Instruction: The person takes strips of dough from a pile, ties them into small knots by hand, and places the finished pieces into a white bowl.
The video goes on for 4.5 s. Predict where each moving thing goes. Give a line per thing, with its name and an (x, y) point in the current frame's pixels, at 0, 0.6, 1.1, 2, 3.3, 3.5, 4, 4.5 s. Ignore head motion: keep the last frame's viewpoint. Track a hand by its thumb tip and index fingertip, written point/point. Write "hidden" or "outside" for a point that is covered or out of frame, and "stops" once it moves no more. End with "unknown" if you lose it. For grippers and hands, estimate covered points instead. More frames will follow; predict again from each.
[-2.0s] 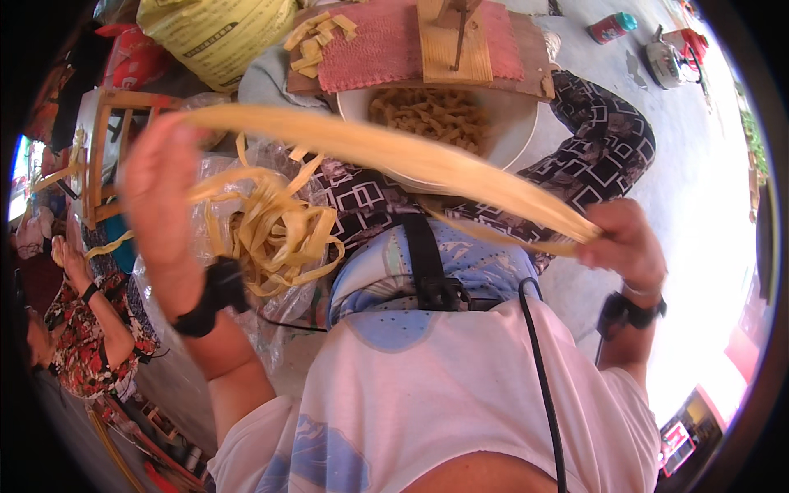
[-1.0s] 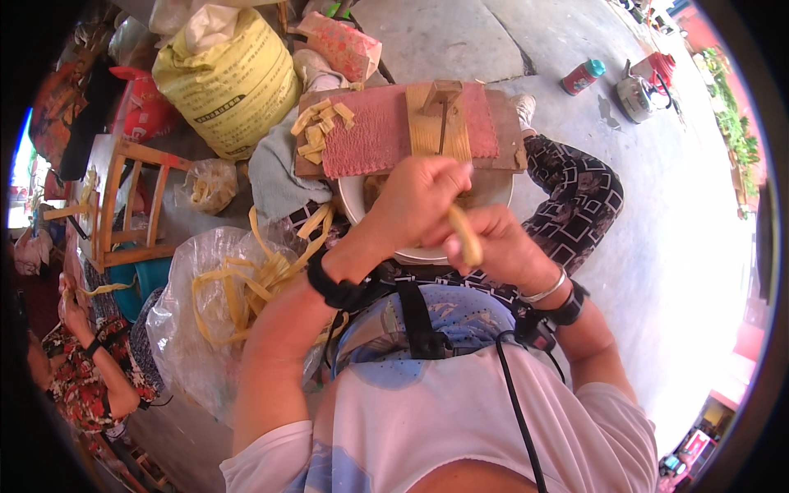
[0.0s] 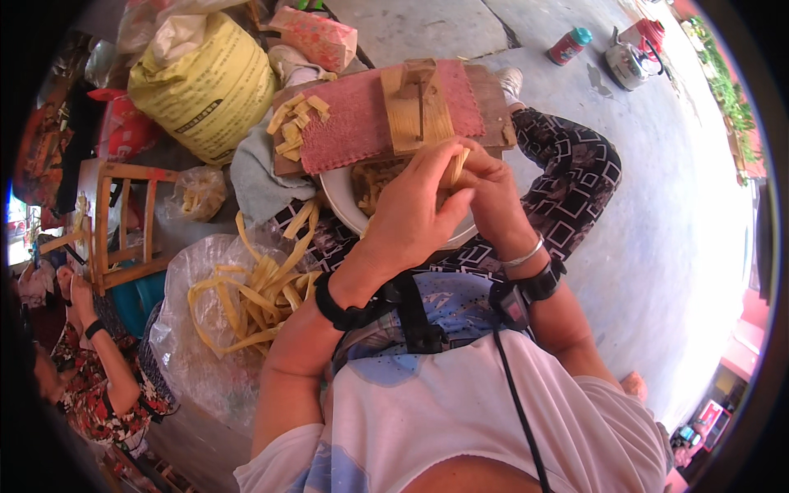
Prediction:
long yellow dough strip: (456, 166) (416, 188) (448, 189) (408, 114) (454, 176) (450, 181) (430, 187) (441, 183)
left hand: (463, 180)/(467, 154) (391, 205)/(391, 202) (432, 200)/(421, 203) (389, 113)/(388, 119) (433, 183)/(443, 158) (456, 195)/(462, 164) (414, 212)/(417, 218) (412, 194)/(412, 183)
right hand: (447, 168)/(439, 169) (445, 202)/(444, 160) (480, 193)/(473, 176) (445, 109)/(444, 107) (443, 174)/(431, 185) (447, 176)/(434, 182) (465, 179)/(466, 152) (470, 188)/(472, 178)

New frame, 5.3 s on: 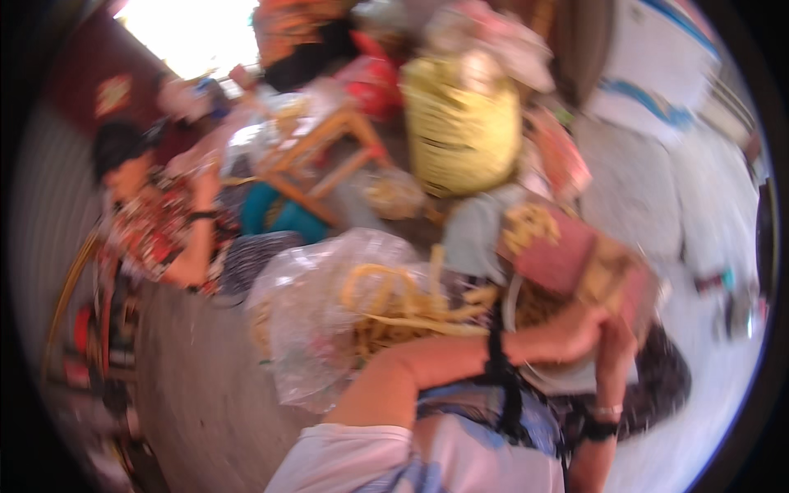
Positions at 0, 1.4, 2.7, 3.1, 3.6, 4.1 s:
long yellow dough strip: (425, 325) (606, 327) (577, 279) (575, 335) (598, 325) (602, 319)
left hand: (603, 332)/(609, 326) (606, 326)/(597, 324) (567, 275)/(558, 276) (585, 301)/(577, 311) (580, 340)/(583, 341) (599, 323)/(598, 318)
right hand: (606, 322)/(604, 320) (603, 343)/(608, 333) (610, 309)/(613, 306) (572, 340)/(561, 345) (602, 326)/(605, 326) (589, 331)/(592, 323)

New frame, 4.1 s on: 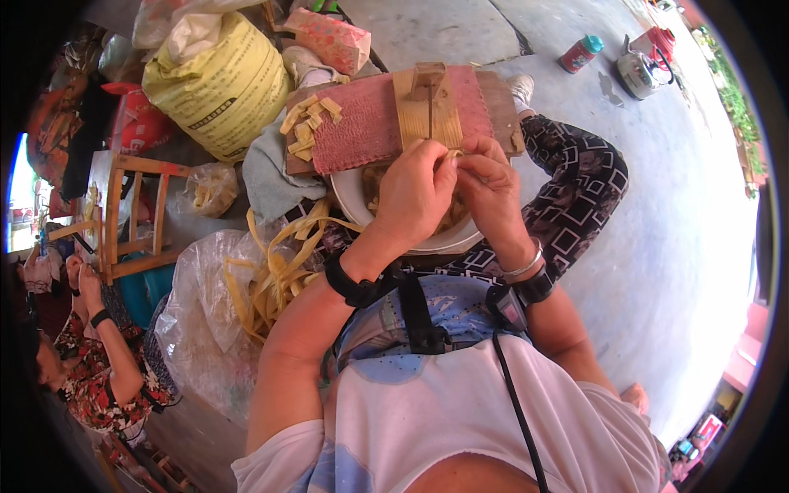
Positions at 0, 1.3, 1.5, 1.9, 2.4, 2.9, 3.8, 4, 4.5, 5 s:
long yellow dough strip: (454, 155) (393, 133) (437, 164) (450, 139) (459, 164) (436, 167) (413, 148) (427, 182) (457, 143) (452, 153)
left hand: (450, 161)/(448, 157) (376, 132)/(370, 140) (439, 151)/(426, 166) (457, 156)/(473, 156) (455, 173)/(462, 153) (419, 194)/(418, 200) (394, 153)/(388, 162) (431, 156)/(416, 167) (450, 170)/(458, 161) (463, 159)/(460, 141)
right hand: (449, 175)/(447, 165) (453, 145)/(450, 131) (443, 157)/(439, 156) (457, 140)/(455, 146) (456, 154)/(444, 168) (461, 158)/(461, 141) (456, 129)/(454, 121) (434, 173)/(432, 180) (464, 147)/(455, 131) (450, 164)/(448, 156)

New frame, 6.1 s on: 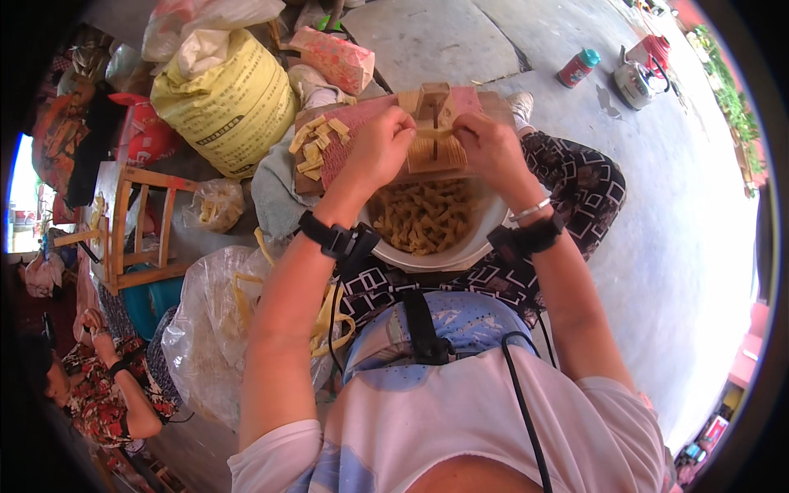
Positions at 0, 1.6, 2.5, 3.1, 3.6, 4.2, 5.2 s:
long yellow dough strip: (432, 133) (455, 179) (431, 194) (450, 277) (463, 258) (474, 197) (453, 192)
left hand: (413, 130)/(413, 128) (439, 184)/(451, 165) (396, 209)/(396, 212) (414, 298)/(416, 289) (434, 244)/(439, 243) (453, 206)/(457, 190) (423, 205)/(423, 197)
right hand: (459, 131)/(461, 126) (453, 174)/(428, 197) (477, 203)/(480, 200) (488, 254)/(478, 258) (445, 265)/(441, 273) (465, 200)/(459, 191) (467, 198)/(462, 160)

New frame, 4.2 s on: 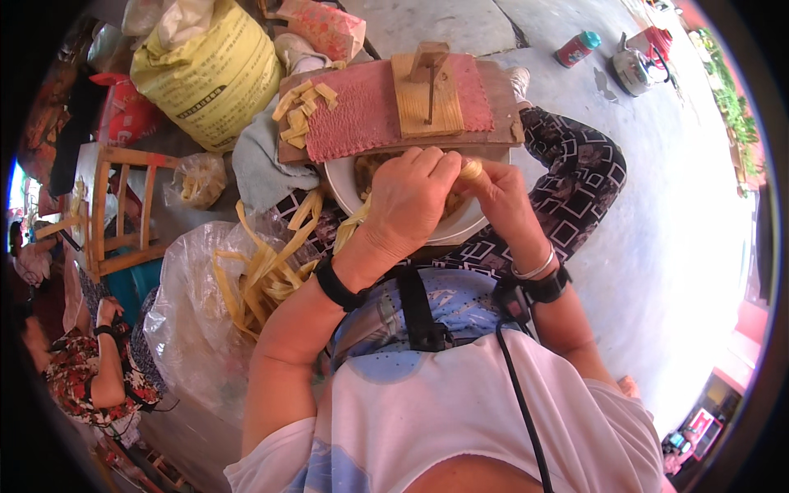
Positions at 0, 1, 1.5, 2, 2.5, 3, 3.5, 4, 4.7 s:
long yellow dough strip: (470, 169) (447, 163) (425, 101) (403, 124) (488, 154) (460, 150) (444, 140) (435, 173) (415, 98)
left hand: (447, 178)/(452, 161) (415, 176)/(415, 167) (399, 105)/(397, 103) (382, 124)/(378, 125) (447, 122)/(451, 140) (442, 159)/(454, 139) (440, 146)/(434, 142) (412, 180)/(411, 177) (393, 96)/(393, 95)
right hand: (459, 172)/(452, 162) (463, 170)/(458, 129) (461, 106)/(454, 115) (462, 132)/(459, 121) (466, 148)/(446, 164) (456, 149)/(453, 152) (451, 155)/(449, 143) (455, 176)/(445, 131) (448, 93)/(449, 87)

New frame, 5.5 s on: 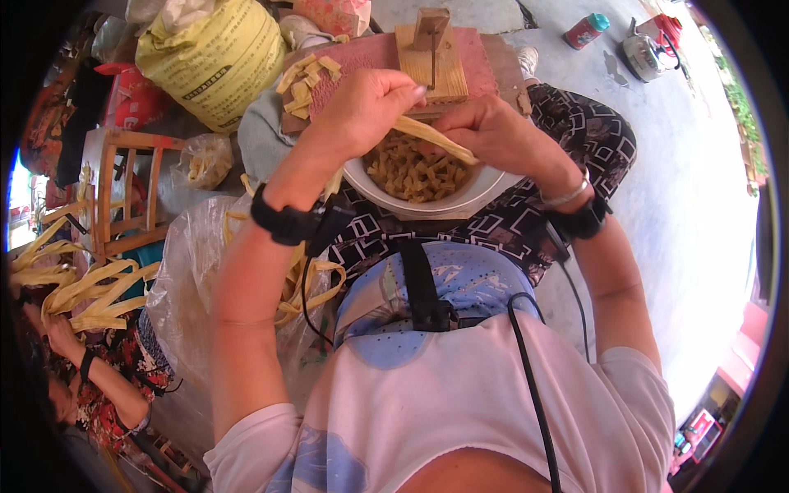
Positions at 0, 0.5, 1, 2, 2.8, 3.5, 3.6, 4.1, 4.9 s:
long yellow dough strip: (432, 137) (464, 86) (457, 123) (448, 119) (445, 137) (429, 113) (428, 123) (431, 63) (441, 122)
left hand: (426, 96)/(431, 112) (456, 121)/(464, 125) (438, 135)/(455, 112) (410, 133)/(419, 114) (434, 133)/(435, 150) (395, 104)/(398, 125) (397, 114)/(395, 135) (403, 62)/(401, 76) (441, 96)/(437, 119)
right hand: (442, 123)/(434, 129) (461, 88)/(460, 69) (452, 118)/(430, 112) (478, 124)/(483, 101) (463, 144)/(451, 112) (469, 142)/(472, 140) (486, 144)/(494, 143) (491, 72)/(501, 77) (454, 122)/(461, 126)

